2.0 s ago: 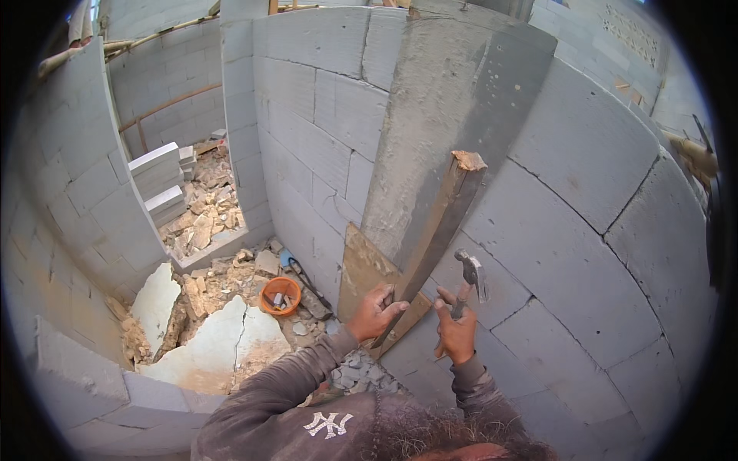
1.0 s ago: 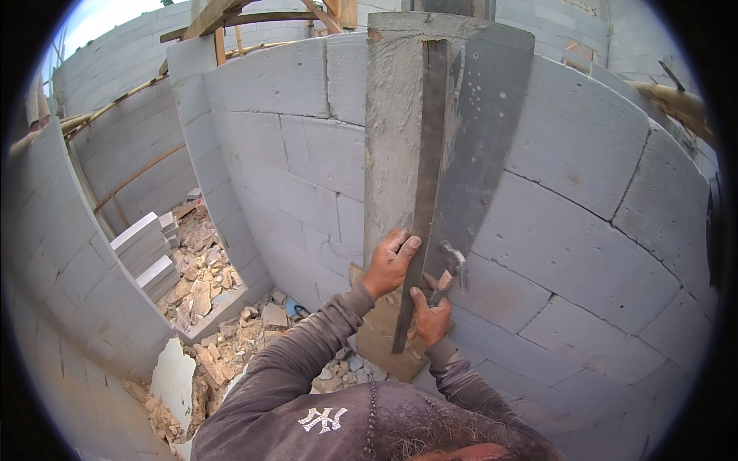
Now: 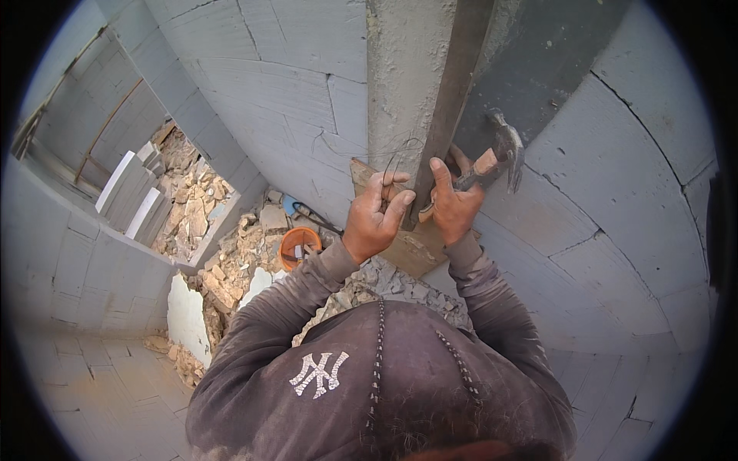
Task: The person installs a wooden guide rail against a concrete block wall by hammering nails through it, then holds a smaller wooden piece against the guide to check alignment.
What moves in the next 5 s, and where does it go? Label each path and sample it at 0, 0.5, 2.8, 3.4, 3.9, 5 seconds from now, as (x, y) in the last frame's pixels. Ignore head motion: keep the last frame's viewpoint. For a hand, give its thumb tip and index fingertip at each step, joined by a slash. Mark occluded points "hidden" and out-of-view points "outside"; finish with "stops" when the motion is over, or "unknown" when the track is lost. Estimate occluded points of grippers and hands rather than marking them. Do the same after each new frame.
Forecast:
long dark wooden batten: (452, 86) (451, 116) (436, 111) (420, 121) (408, 125) (401, 122)
claw hammer: (485, 164) (483, 162) (475, 141) (454, 222) (483, 242) (521, 244)
left hand: (408, 198)/(401, 176) (406, 306)/(406, 286) (425, 191)/(419, 203) (425, 188)/(419, 203) (420, 185)/(414, 202) (412, 182)/(415, 203)
right hand: (435, 165)/(448, 151) (434, 169)/(450, 159) (428, 152)/(446, 137) (442, 229)/(446, 214) (489, 252)/(486, 234) (516, 251)/(520, 247)

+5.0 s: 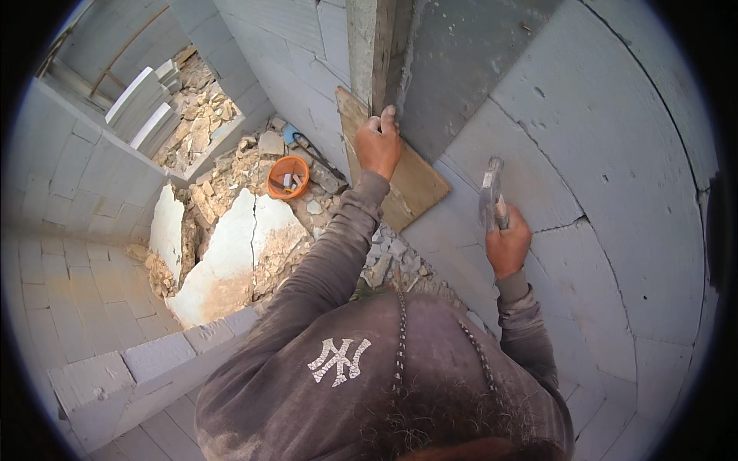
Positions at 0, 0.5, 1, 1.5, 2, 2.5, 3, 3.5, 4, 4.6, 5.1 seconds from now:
long dark wooden batten: (390, 48) (376, 55) (361, 50) (391, 34) (388, 35) (391, 26) (392, 21) outside outside outside outside
claw hammer: (497, 205) (496, 204) (495, 212) (502, 212) (503, 209) (486, 228) (472, 228) (503, 223) (496, 214) (486, 216) (493, 216)
left hand: (389, 108)/(391, 133) (393, 107)/(372, 130) (391, 107)/(370, 129) (390, 119)/(378, 135) (390, 115)/(366, 107) (395, 96)/(367, 93) (401, 70)/(372, 64) (407, 85)/(381, 79) (400, 91)/(374, 89) (407, 69)/(380, 61) (411, 67)/(382, 62)
right hand: (489, 211)/(495, 208) (494, 212)/(500, 208) (503, 220)/(509, 217) (506, 214)/(513, 219) (507, 213)/(513, 218) (485, 232)/(492, 233) (471, 229)/(478, 232) (498, 223)/(500, 231) (488, 224)/(489, 228) (474, 221)/(478, 232) (477, 220)/(483, 237)

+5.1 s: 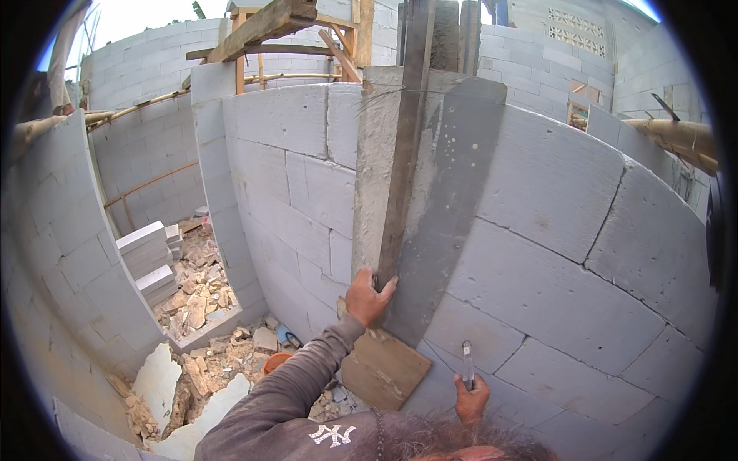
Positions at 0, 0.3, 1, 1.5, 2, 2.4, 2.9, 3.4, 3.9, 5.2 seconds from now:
long dark wooden batten: (405, 156) (412, 157) (438, 172) (420, 206) (387, 256) (382, 259) (375, 268) (375, 265) (392, 256) (385, 193)
claw hammer: (468, 370) (474, 365) (477, 361) (481, 362) (472, 375) (465, 389) (443, 411) (479, 384) (490, 366) (485, 362)
left hand: (395, 280)/(376, 278) (396, 280)/(376, 277) (403, 285)/(384, 279) (405, 279)/(383, 268) (399, 274)/(377, 270) (393, 284)/(379, 279) (385, 325)/(365, 321) (383, 329)/(362, 321) (386, 325)/(365, 316) (381, 310)/(364, 308)
right hand: (457, 377)/(464, 387) (463, 372)/(469, 380) (480, 364)/(484, 365) (481, 363)/(486, 363) (469, 375)/(475, 374) (460, 390)/(464, 388) (443, 414)/(446, 408) (467, 386)/(470, 386) (485, 370)/(490, 365) (483, 365)/(488, 364)

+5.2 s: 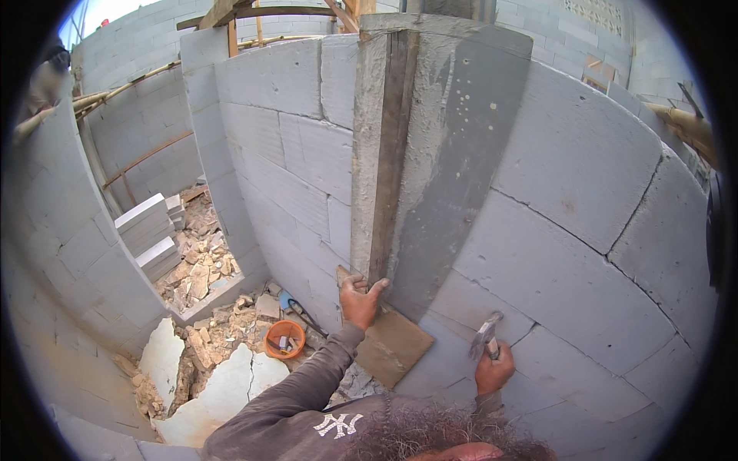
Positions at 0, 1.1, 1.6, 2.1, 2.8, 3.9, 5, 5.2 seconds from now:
long dark wooden batten: (390, 156) (388, 208) (383, 222) (386, 230) (399, 233) (389, 231) (376, 221) (383, 213)
claw hammer: (490, 343) (489, 342) (477, 356) (480, 362) (486, 370) (406, 334) (416, 323) (420, 318)
right hand: (488, 346)/(493, 345) (489, 343)/(495, 342) (479, 351)/(483, 355) (482, 353)/(487, 356) (480, 370)/(487, 363) (420, 344)/(417, 319) (419, 326)/(423, 316) (420, 321)/(425, 313)

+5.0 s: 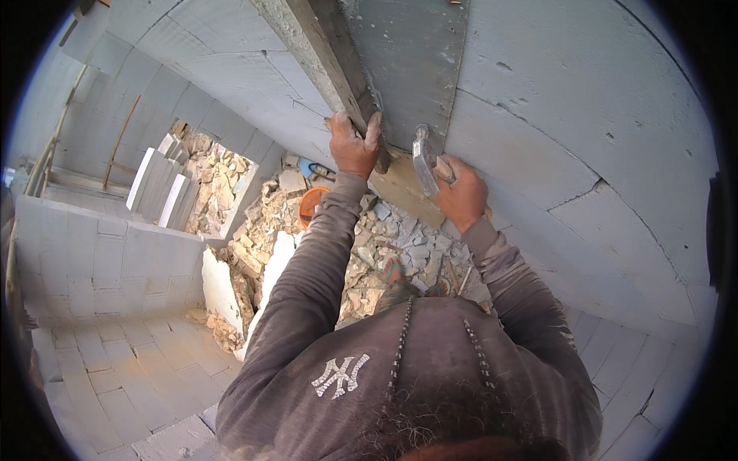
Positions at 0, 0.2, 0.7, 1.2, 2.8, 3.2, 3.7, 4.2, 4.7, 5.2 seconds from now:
long dark wooden batten: (332, 55) (334, 42) outside outside (355, 140) (335, 159) (329, 82) stops
claw hammer: (436, 168) (439, 161) (445, 156) (448, 155) (458, 149) (460, 144) (456, 144) (456, 144) (458, 152) (506, 191)
left hand: (380, 116)/(356, 117) (381, 117)/(358, 121) (372, 83)/(344, 92) (369, 72)/(340, 78) (382, 70)/(360, 64) (373, 62)/(352, 72) (385, 146)/(387, 147) (408, 138)/(416, 139) (415, 133)/(422, 138) (408, 135)/(416, 141)
right hand: (440, 172)/(443, 158) (440, 166)/(444, 153) (442, 161)/(445, 152) (442, 157)/(448, 151) (454, 156)/(459, 151) (447, 149)/(458, 150) (444, 143)/(458, 154) (445, 151)/(457, 149) (453, 161)/(459, 152) (508, 197)/(508, 180)

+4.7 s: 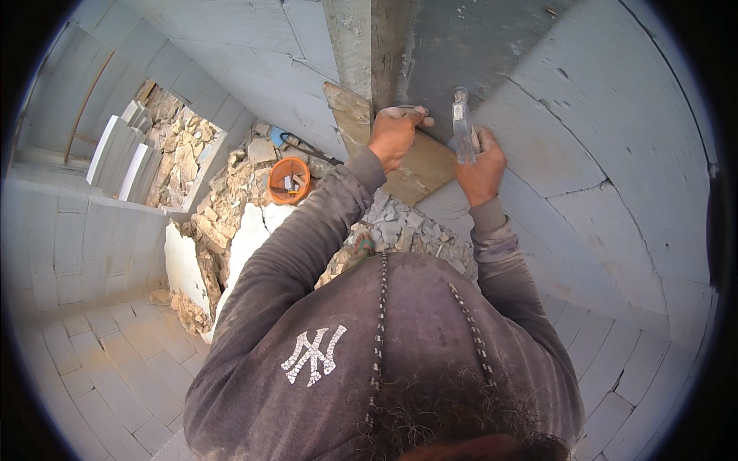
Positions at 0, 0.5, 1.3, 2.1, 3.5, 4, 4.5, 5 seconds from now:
claw hammer: (466, 133) (510, 174) (539, 206) (418, 134) (450, 180) (480, 175) (489, 173) (489, 170)
thin tie wire: (309, 67) (309, 67) (309, 67) (309, 67) (418, 113) (424, 113) (450, 127) (473, 139)
left hand: (423, 108)/(427, 114) (417, 109)/(422, 116) (411, 107)/(417, 114) (408, 107)/(421, 112) (411, 108)/(419, 111) (422, 114)/(430, 115) (445, 123)/(451, 127) (458, 130)/(463, 137)
right hand: (460, 140)/(467, 133) (511, 181)/(513, 165) (540, 200)/(543, 188) (400, 138)/(406, 133) (436, 172)/(440, 169) (464, 160)/(466, 155) (475, 158)/(483, 153) (472, 154)/(478, 148)

